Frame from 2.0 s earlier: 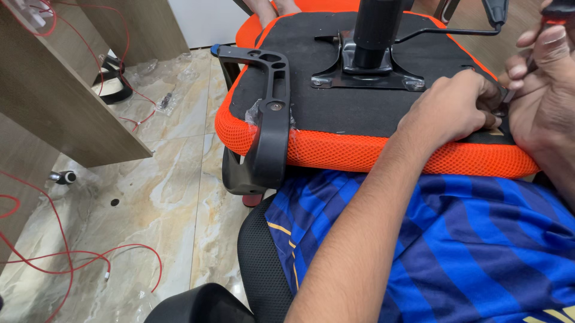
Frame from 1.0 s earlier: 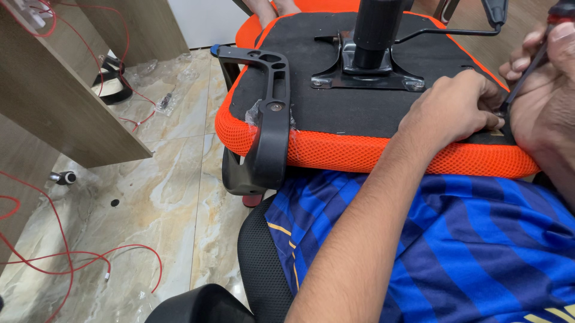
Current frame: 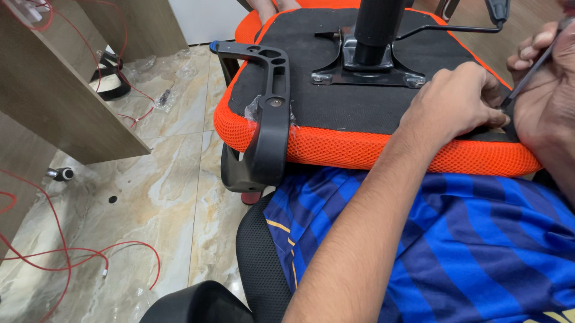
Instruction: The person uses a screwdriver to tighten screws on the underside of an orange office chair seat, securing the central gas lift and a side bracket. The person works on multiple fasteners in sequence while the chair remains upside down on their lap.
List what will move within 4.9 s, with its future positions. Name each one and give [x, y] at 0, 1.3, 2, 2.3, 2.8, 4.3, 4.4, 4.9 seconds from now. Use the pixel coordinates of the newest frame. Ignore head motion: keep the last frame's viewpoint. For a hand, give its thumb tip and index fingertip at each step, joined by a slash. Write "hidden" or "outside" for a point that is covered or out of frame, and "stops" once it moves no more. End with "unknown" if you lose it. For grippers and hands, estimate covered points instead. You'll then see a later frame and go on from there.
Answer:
red and black screwdriver: [553, 41] [545, 52] [555, 59] [555, 67] [549, 71] [449, 74] [449, 72] [444, 76]
left hand: [504, 123]/[490, 100] [507, 124]/[505, 97] [512, 124]/[512, 94] [511, 123]/[497, 108] [522, 129]/[499, 92] [507, 121]/[495, 96] [504, 114]/[508, 93] [501, 116]/[503, 102]
right hand: [566, 44]/[551, 48] [571, 44]/[552, 46] [570, 46]/[551, 57] outside/[557, 58] outside/[562, 65] [473, 103]/[464, 79] [473, 104]/[464, 79] [473, 113]/[459, 77]

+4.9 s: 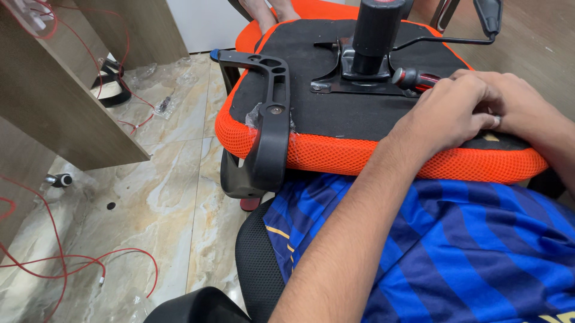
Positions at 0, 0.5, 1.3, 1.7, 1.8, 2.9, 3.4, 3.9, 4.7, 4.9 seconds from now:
red and black screwdriver: [440, 85] [470, 60] [441, 27] [429, 30] [431, 30] [425, 42] [428, 40] [439, 23] [430, 23] [429, 20]
left hand: [495, 124]/[497, 111] [454, 64]/[450, 63] [401, 77]/[396, 79] [404, 73]/[400, 69] [409, 81]/[405, 72] [415, 81]/[411, 75] stops
right hand: [469, 121]/[454, 87] [464, 88]/[462, 74] [454, 3]/[453, 11] [440, 7]/[431, 15] [440, 6]/[432, 16] [422, 21]/[435, 33] [432, 2]/[446, 37] outside/[430, 20] outside/[428, 7] [427, 8]/[438, 1]

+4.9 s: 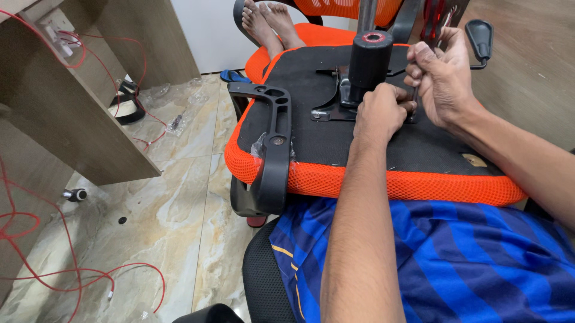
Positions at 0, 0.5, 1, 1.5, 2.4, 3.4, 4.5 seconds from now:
right hand: [423, 42]/[433, 35] [432, 43]/[424, 48] [434, 38]/[432, 44] [434, 39]/[431, 41] [439, 35]/[429, 43] [428, 42]/[424, 42] [428, 45]/[429, 37]

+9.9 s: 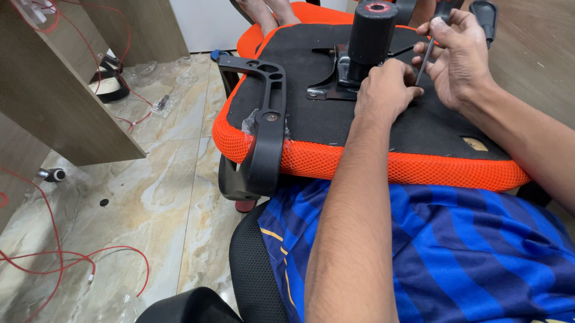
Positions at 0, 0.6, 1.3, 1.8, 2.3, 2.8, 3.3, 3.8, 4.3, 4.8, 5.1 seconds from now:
left hand: [421, 94]/[412, 85] [421, 91]/[409, 85] [421, 87]/[411, 80] [422, 83]/[413, 75] [423, 88]/[414, 81] [424, 84]/[415, 76] [425, 86]/[412, 81] [424, 85]/[414, 79] [426, 81]/[421, 75] [429, 85]/[419, 74] [425, 87]/[414, 81]
right hand: [437, 23]/[441, 13] [429, 23]/[436, 15] [432, 18]/[439, 12] [439, 17]/[431, 15] [445, 16]/[430, 15] [429, 27]/[439, 9] [419, 37]/[422, 27] [423, 37]/[426, 34] [428, 38]/[421, 45] [423, 45]/[421, 41] [426, 44]/[427, 37]

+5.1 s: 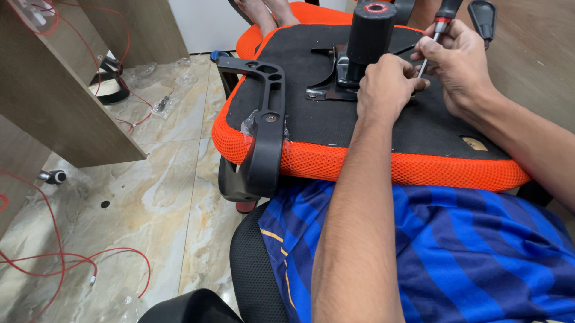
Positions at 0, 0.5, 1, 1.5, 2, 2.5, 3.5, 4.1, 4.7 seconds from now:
red and black screwdriver: [439, 29] [434, 31] [449, 22] [439, 26] [416, 36] [417, 36] [408, 39] [407, 41] [387, 54]
left hand: [425, 86]/[414, 80] [429, 89]/[413, 81] [425, 102]/[411, 95] [424, 87]/[419, 87] [399, 47]/[396, 51] [400, 46]/[399, 41] [386, 45]/[388, 45] [410, 47]/[410, 50] [415, 45]/[407, 44]
right hand: [425, 43]/[427, 36] [424, 40]/[424, 41] [442, 25]/[437, 31] [434, 32]/[427, 37] [410, 57]/[405, 47] [403, 56]/[406, 44] [405, 54]/[404, 45] [405, 57]/[405, 41] [410, 67]/[412, 36]

